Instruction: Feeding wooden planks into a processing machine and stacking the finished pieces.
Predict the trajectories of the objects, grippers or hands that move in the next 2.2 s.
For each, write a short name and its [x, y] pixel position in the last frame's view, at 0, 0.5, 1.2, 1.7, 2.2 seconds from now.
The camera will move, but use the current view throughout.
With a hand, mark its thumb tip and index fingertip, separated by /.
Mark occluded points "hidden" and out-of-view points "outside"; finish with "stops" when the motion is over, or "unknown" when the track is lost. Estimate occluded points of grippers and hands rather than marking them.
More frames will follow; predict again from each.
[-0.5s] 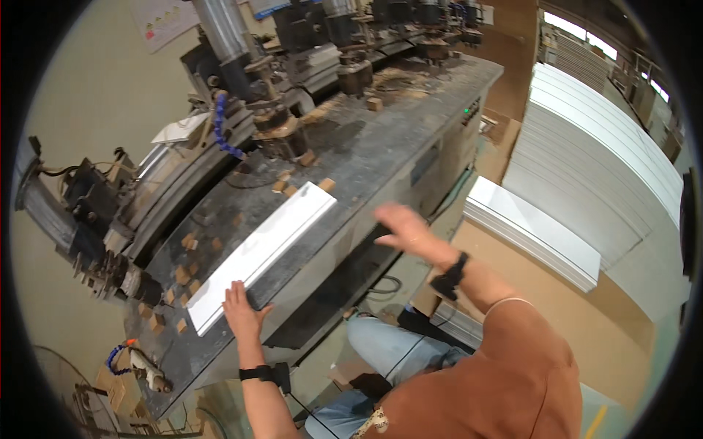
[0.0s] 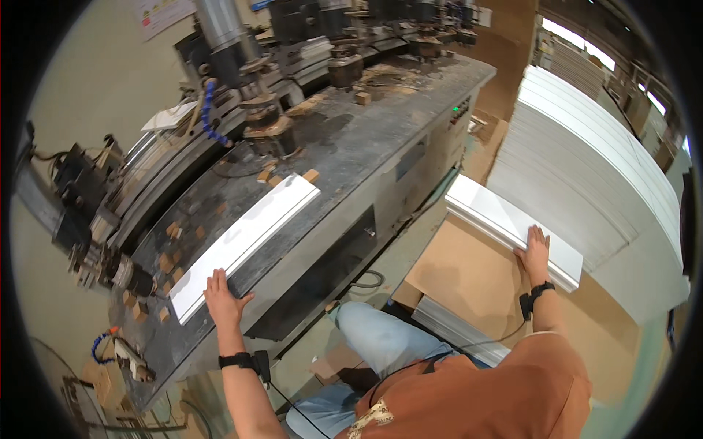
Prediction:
white grooved wooden plank: [243, 244] [239, 244] outside outside outside
white grooved wooden plank: [517, 224] [440, 208] [232, 264] [216, 264] [215, 267]
left hand: [249, 298]/[218, 270] [257, 293]/[229, 266] outside unknown
right hand: [516, 252]/[532, 228] [479, 221]/[472, 208] [262, 261]/[249, 253] [248, 257]/[234, 247] [246, 259]/[234, 248]

